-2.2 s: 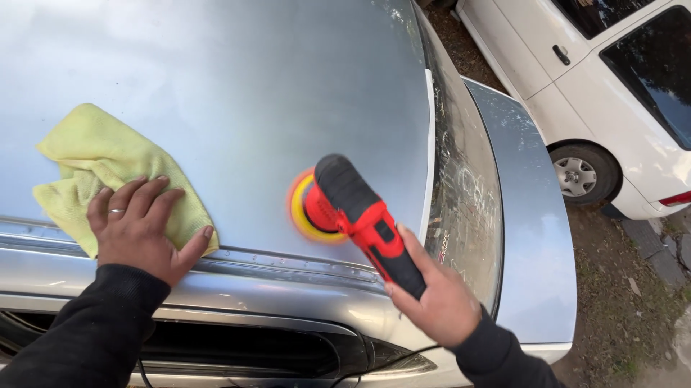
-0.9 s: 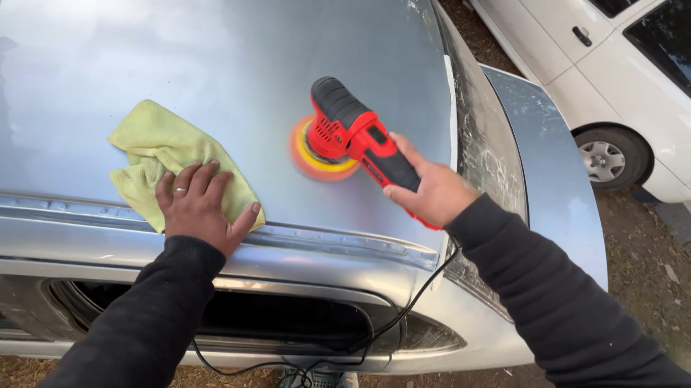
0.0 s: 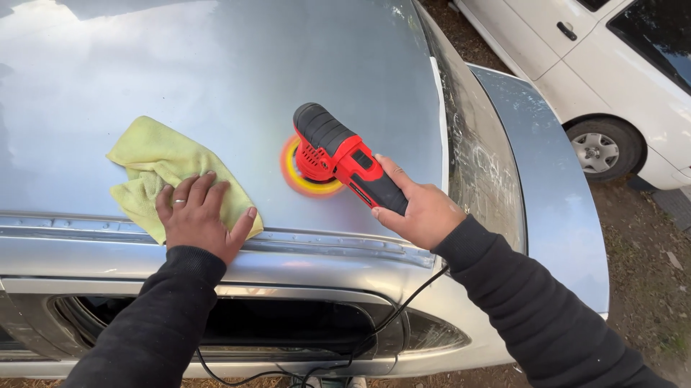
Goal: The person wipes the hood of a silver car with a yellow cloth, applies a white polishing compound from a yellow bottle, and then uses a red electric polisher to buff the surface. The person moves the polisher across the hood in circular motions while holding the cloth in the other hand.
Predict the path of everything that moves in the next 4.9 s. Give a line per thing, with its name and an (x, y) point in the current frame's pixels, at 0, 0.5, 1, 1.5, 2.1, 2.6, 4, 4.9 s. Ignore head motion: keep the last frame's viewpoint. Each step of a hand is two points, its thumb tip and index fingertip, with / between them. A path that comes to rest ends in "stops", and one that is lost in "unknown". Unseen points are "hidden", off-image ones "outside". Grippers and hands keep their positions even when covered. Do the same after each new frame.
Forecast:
red electric polisher: (343, 158) (349, 98) (366, 50) (382, 16) (373, 26) (379, 43) (385, 149) (399, 113)
right hand: (377, 215)/(384, 152) (376, 147)/(383, 91) (383, 88)/(397, 45) (389, 44)/(410, 8) (386, 58)/(404, 18) (393, 78)/(408, 36) (407, 205)/(426, 150) (407, 155)/(429, 110)

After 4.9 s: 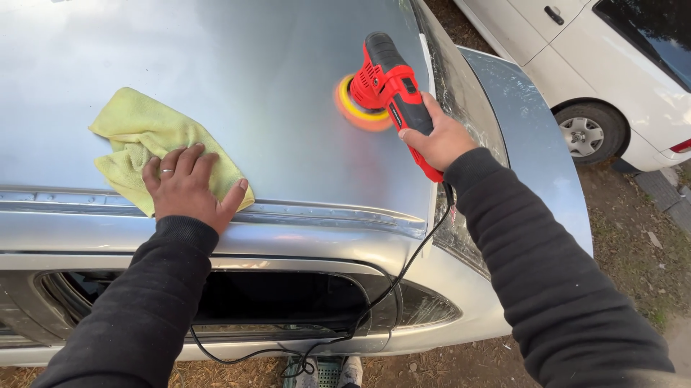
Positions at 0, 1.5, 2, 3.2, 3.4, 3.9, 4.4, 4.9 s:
red electric polisher: (395, 92) (383, 156) (416, 169) (364, 164) (368, 175) (415, 180) (459, 192) (387, 180)
left hand: (241, 184)/(210, 158) (242, 184)/(211, 159) (243, 183)/(212, 161) (269, 182)/(236, 144) (344, 148)/(320, 113) (407, 139)/(392, 132) (462, 149)/(440, 140) (372, 123)/(363, 117)
right hand: (402, 134)/(424, 90) (405, 214)/(420, 155) (432, 227)/(449, 173) (389, 225)/(401, 166) (391, 239)/(399, 186) (435, 240)/(443, 219) (467, 244)/(473, 230) (433, 282)/(424, 212)

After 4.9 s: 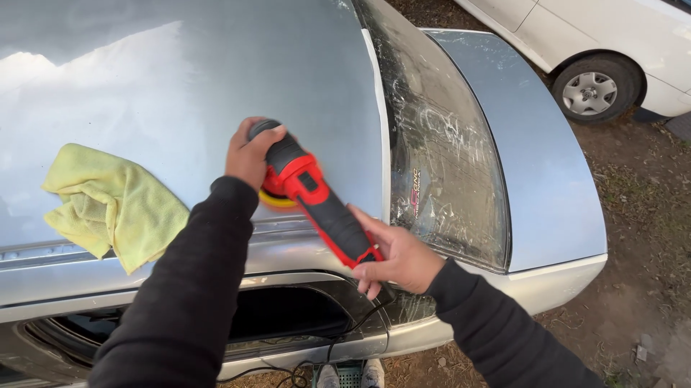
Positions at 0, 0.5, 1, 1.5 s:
red electric polisher: (302, 183) (212, 367) outside outside
left hand: (277, 131)/(275, 127) (176, 342)/(155, 313) outside outside
right hand: (356, 276)/(348, 207) outside/(264, 373) outside outside

